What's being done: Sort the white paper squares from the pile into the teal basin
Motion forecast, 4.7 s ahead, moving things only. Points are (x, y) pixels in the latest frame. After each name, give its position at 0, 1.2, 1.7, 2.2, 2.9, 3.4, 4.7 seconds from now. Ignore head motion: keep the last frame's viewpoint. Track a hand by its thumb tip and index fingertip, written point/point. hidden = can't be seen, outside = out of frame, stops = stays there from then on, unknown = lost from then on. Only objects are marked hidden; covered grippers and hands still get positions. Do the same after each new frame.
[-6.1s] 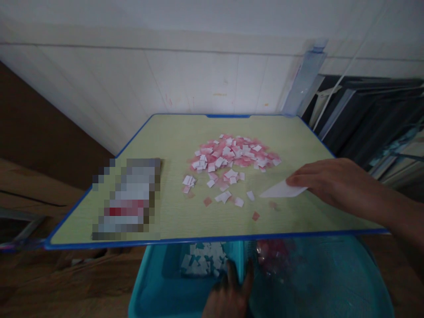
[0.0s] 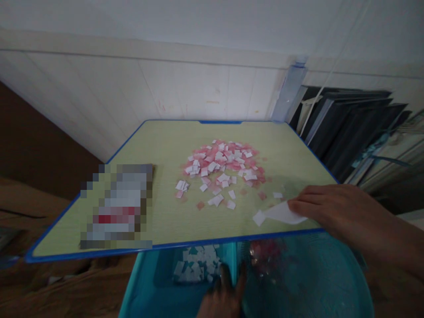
white plastic scraper card: (286, 213) (270, 211) (260, 208) (249, 221) (229, 242) (232, 236) (221, 250)
larger white paper square: (259, 218) (251, 226) (242, 210) (227, 223) (203, 244) (203, 244) hidden
left hand: (224, 297)/(244, 267) (228, 297)/(244, 267) (229, 295)/(244, 267) (227, 295)/(245, 266) (232, 293)/(248, 265) stops
right hand: (309, 206)/(288, 215) (290, 208)/(273, 212) (281, 206)/(267, 211) unknown

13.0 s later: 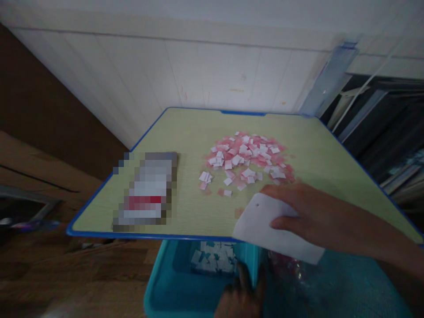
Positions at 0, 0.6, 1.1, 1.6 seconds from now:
white plastic scraper card: (278, 228) (300, 213) (282, 227) (284, 229)
small white paper square: (256, 212) (256, 214) (247, 225) (237, 237)
right hand: (274, 218)/(260, 205) (292, 202)/(281, 195) (278, 216)/(262, 202) (276, 217)/(264, 206)

